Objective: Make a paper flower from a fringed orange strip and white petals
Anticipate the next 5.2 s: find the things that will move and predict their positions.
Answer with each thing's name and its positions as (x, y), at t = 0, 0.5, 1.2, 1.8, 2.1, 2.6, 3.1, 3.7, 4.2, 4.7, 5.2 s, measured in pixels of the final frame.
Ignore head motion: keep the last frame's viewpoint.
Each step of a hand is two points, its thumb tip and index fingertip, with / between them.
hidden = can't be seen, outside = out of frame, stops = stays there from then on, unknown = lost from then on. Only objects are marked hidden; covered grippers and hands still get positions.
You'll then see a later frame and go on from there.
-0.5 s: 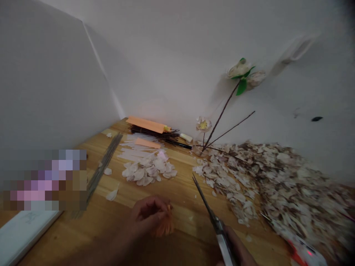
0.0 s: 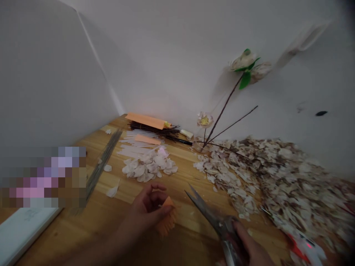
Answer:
fringed orange paper strip: (166, 216) (165, 226) stops
left hand: (172, 207)/(165, 192) (174, 214)/(172, 198) (174, 219)/(174, 197) (176, 215)/(173, 196) (175, 214)/(173, 195) (175, 213)/(172, 195) (175, 215)/(171, 195) (175, 214)/(172, 194) stops

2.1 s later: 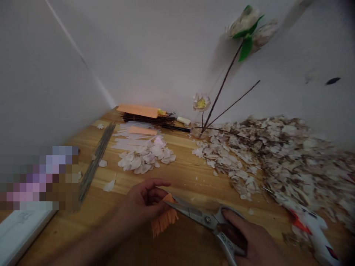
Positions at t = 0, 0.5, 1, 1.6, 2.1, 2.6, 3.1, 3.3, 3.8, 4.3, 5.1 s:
left hand: (173, 204)/(170, 185) (172, 203)/(169, 185) (172, 205)/(169, 184) (172, 204)/(169, 184) (171, 203)/(169, 183) (171, 202)/(169, 184) (171, 201)/(169, 184) (171, 201)/(169, 184) (172, 199)/(169, 184) (171, 199)/(168, 183) (170, 196)/(167, 182)
right hand: (236, 252)/(222, 237) (233, 252)/(220, 236) (229, 257)/(219, 239) (231, 251)/(218, 220) (221, 251)/(216, 211) unknown

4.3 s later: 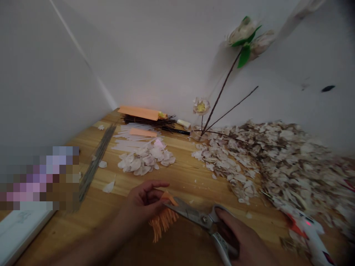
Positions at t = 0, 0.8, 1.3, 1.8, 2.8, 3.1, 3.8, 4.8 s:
fringed orange paper strip: (164, 218) (165, 216) (165, 216) (164, 216) (163, 217) (155, 201) (162, 213) (175, 211)
silver scissors: (205, 220) (205, 220) (205, 219) (207, 219) (208, 219) (216, 207) (201, 202) (202, 203)
left hand: (170, 200)/(168, 185) (170, 198)/(167, 184) (169, 198)/(167, 184) (170, 199)/(167, 185) (169, 199)/(166, 185) (161, 185)/(158, 172) (166, 202)/(159, 163) (171, 205)/(168, 197)
right hand: (219, 247)/(212, 215) (216, 246)/(208, 217) (224, 253)/(210, 230) (227, 252)/(217, 237) (226, 249)/(216, 232) (232, 233)/(226, 205) (215, 223)/(214, 207) (182, 201)/(186, 201)

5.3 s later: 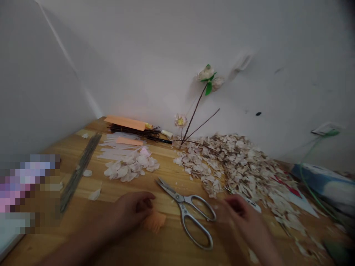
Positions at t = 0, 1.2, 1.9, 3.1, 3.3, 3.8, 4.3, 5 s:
white and red hot glue gun: (247, 202) (250, 236) (250, 229) (263, 223) (257, 215) (264, 206) (269, 204) (324, 219)
loose white petal: hidden hidden (234, 219) (142, 166) (131, 159) (199, 197) (172, 202) (172, 202)
left hand: (147, 210)/(154, 198) (237, 217)/(234, 228) (232, 217)/(236, 223) (148, 165)/(149, 162) (137, 163)/(137, 160) (208, 201)/(210, 199) outside/(240, 230) outside
right hand: (221, 203)/(222, 205) (256, 249)/(251, 234) (249, 240)/(243, 227) (254, 234)/(251, 243) (248, 226)/(241, 226) (258, 217)/(248, 209) (268, 215)/(255, 212) (313, 228)/(299, 222)

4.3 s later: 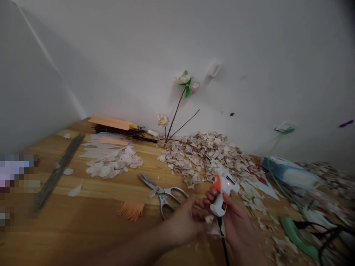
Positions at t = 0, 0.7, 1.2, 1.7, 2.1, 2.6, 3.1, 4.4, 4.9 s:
fringed orange paper strip: (131, 210) (131, 210) (131, 210) (131, 210) (131, 210) (131, 210) (131, 210) (136, 198) (138, 202)
white and red hot glue gun: (225, 185) (260, 192) (251, 189) (239, 194) (200, 190) (183, 186) (188, 188) stops
left hand: (219, 235)/(206, 210) (236, 263)/(231, 235) unknown
right hand: (223, 193)/(216, 193) (253, 199)/(247, 198) (240, 198)/(245, 205) (226, 203)/(231, 215) (191, 200)/(190, 198) (178, 194)/(177, 194) (179, 195)/(178, 194) (176, 198)/(176, 197) (177, 196)/(177, 197)

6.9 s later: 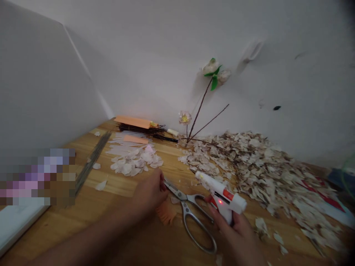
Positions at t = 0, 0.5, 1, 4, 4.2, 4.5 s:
fringed orange paper strip: (166, 213) (166, 213) hidden (157, 213) stops
silver scissors: (184, 198) (184, 198) (184, 198) (184, 198) (182, 186) (180, 182)
white and red hot glue gun: (222, 197) (225, 196) (220, 195) (213, 208) (211, 197) (214, 188)
left hand: (164, 192)/(164, 185) (156, 178)/(158, 175) (166, 217)/(171, 213) (151, 201)/(158, 203) (155, 201)/(162, 205) (154, 198)/(164, 203)
right hand: (210, 205)/(208, 197) (211, 204)/(208, 197) (207, 203)/(207, 197) (198, 213)/(199, 209) (196, 198)/(197, 196) (199, 190)/(200, 190)

